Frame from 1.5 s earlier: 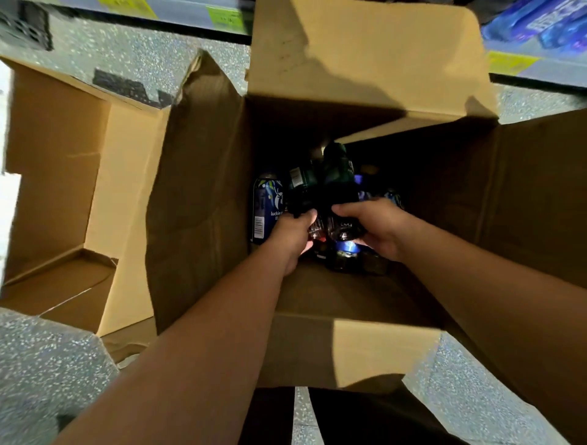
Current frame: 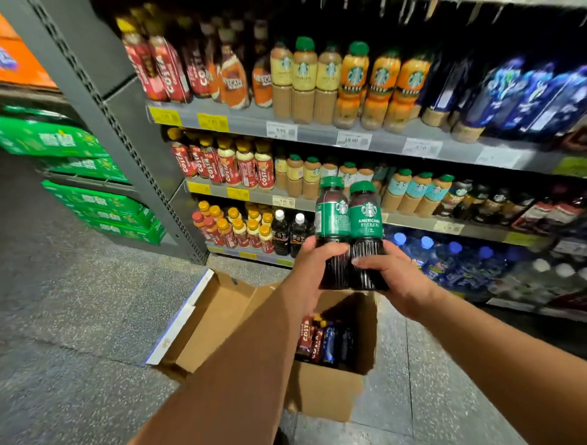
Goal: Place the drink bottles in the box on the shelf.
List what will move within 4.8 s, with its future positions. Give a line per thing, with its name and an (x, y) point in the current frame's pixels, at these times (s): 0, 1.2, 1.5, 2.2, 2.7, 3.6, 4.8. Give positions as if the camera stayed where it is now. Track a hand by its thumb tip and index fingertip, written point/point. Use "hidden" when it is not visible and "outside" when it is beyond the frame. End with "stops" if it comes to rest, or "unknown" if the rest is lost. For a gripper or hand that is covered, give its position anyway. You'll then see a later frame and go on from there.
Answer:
Starbucks Americano bottle with green cap: (332, 231) outside outside outside outside outside outside
Starbucks Americano bottle with green cap: (366, 234) outside outside outside outside outside outside
left hand: (346, 252)/(341, 238) outside outside outside outside outside outside
right hand: (353, 266)/(351, 247) outside outside outside outside outside outside

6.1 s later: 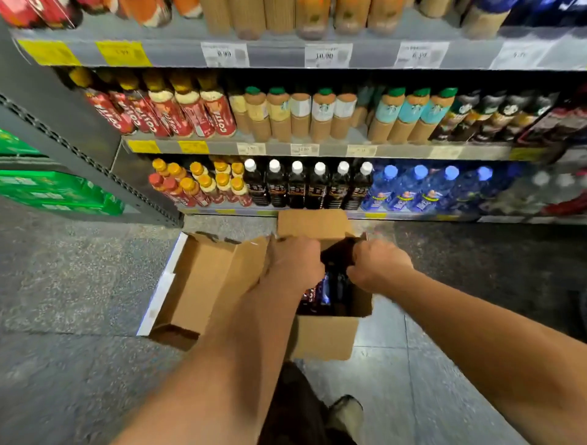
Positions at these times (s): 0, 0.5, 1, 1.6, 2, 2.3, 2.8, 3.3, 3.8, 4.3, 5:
blue Luckin black coffee bottle: (325, 289) (325, 289) (326, 284) (322, 290) (317, 275) (321, 259) (348, 243) (559, 184) hidden hidden hidden
blue Luckin latte bottle: (341, 290) (341, 290) (343, 286) (336, 289) (335, 276) (342, 261) (385, 244) outside hidden hidden hidden
left hand: (321, 256)/(313, 260) (309, 284)/(308, 281) (328, 296)/(321, 289) (325, 292)/(319, 290) (322, 279)/(320, 276) (328, 265)/(325, 261) (357, 255)/(354, 241) outside/(573, 178) unknown
right hand: (350, 263)/(358, 257) (331, 293)/(337, 292) (334, 299)/(346, 298) (326, 304)/(330, 298) (329, 294)/(328, 282) (335, 283)/(330, 268) (375, 283)/(369, 256) outside unknown

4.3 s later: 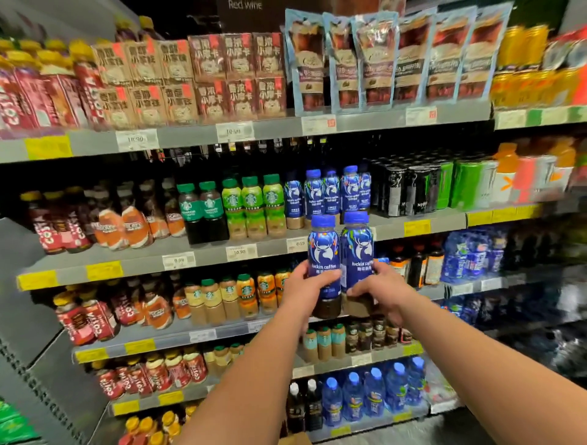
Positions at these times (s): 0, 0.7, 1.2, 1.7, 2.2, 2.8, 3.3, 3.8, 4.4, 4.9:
blue Luckin black coffee bottle: (324, 265) (316, 224) (362, 197) (372, 189) (368, 194) (350, 194) stops
blue Luckin latte bottle: (358, 262) (343, 217) (388, 193) (400, 187) (399, 186) (376, 192) (308, 193) (298, 193) (293, 197) (292, 198)
left hand: (341, 273)/(330, 261) (329, 229)/(321, 222) (375, 201)/(365, 194) (383, 193)/(373, 191) (379, 199)/(366, 197) (354, 194)/(366, 198) (282, 192)/(300, 200) (274, 195)/(289, 201) (274, 202)/(289, 210) (272, 206)/(289, 214)
right hand: (347, 295)/(348, 270) (334, 244)/(335, 225) (378, 216)/(379, 202) (389, 207)/(393, 194) (388, 207)/(392, 194) (364, 213)/(367, 198) (299, 218)/(306, 202) (289, 214)/(300, 204) (290, 220)/(294, 214) (302, 215)/(301, 211)

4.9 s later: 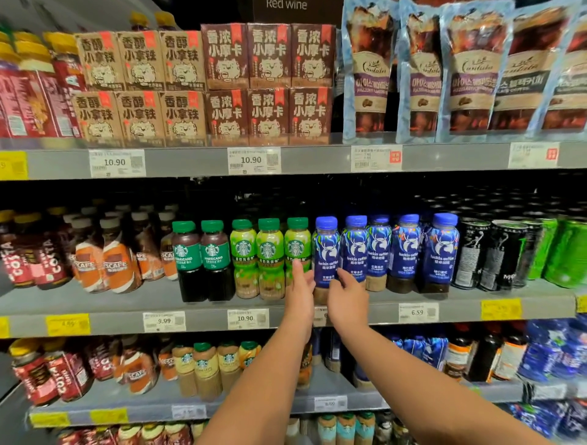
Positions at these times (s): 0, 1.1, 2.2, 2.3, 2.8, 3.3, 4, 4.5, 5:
left hand: (296, 262)/(318, 271) outside outside outside outside outside outside outside outside
right hand: (338, 280)/(335, 270) outside/(284, 439) outside outside outside outside outside outside outside

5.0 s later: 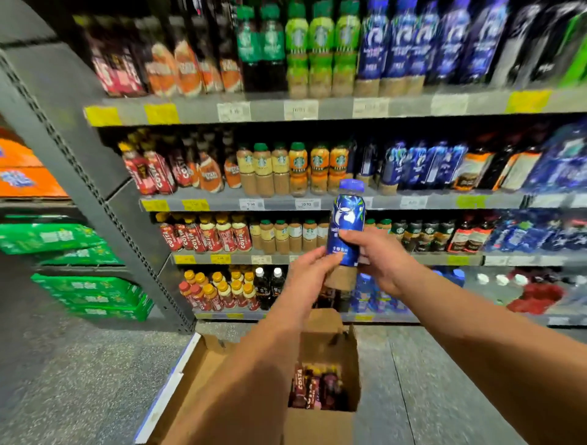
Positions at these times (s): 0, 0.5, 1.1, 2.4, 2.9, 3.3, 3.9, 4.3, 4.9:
blue Luckin latte bottle: (346, 235) (403, 134) (425, 41) (421, 48) stops
left hand: (343, 257)/(345, 250) (406, 158)/(396, 147) (427, 63)/(425, 52) (407, 70)/(410, 57) (408, 76)/(405, 68) (389, 87)/(387, 88) (336, 191)/(333, 192) (322, 286)/(320, 288) (309, 369)/(310, 367)
right hand: (337, 235)/(335, 231) (401, 133)/(400, 123) (417, 39)/(420, 35) (422, 49)/(422, 40) (422, 54)/(430, 55) (419, 81)/(421, 80) (356, 192)/(359, 192) (342, 283)/(344, 278) (332, 367)/(335, 369)

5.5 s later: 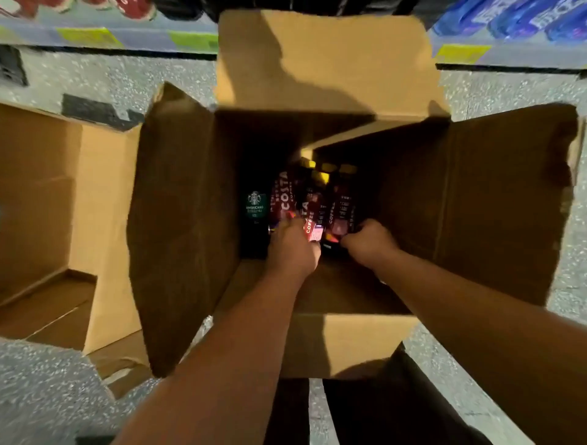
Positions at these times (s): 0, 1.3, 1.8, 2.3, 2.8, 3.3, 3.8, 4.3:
left hand: (313, 241)/(303, 221) (335, 229)/(305, 197) unknown
right hand: (337, 230)/(348, 228) (349, 256)/(351, 220) unknown

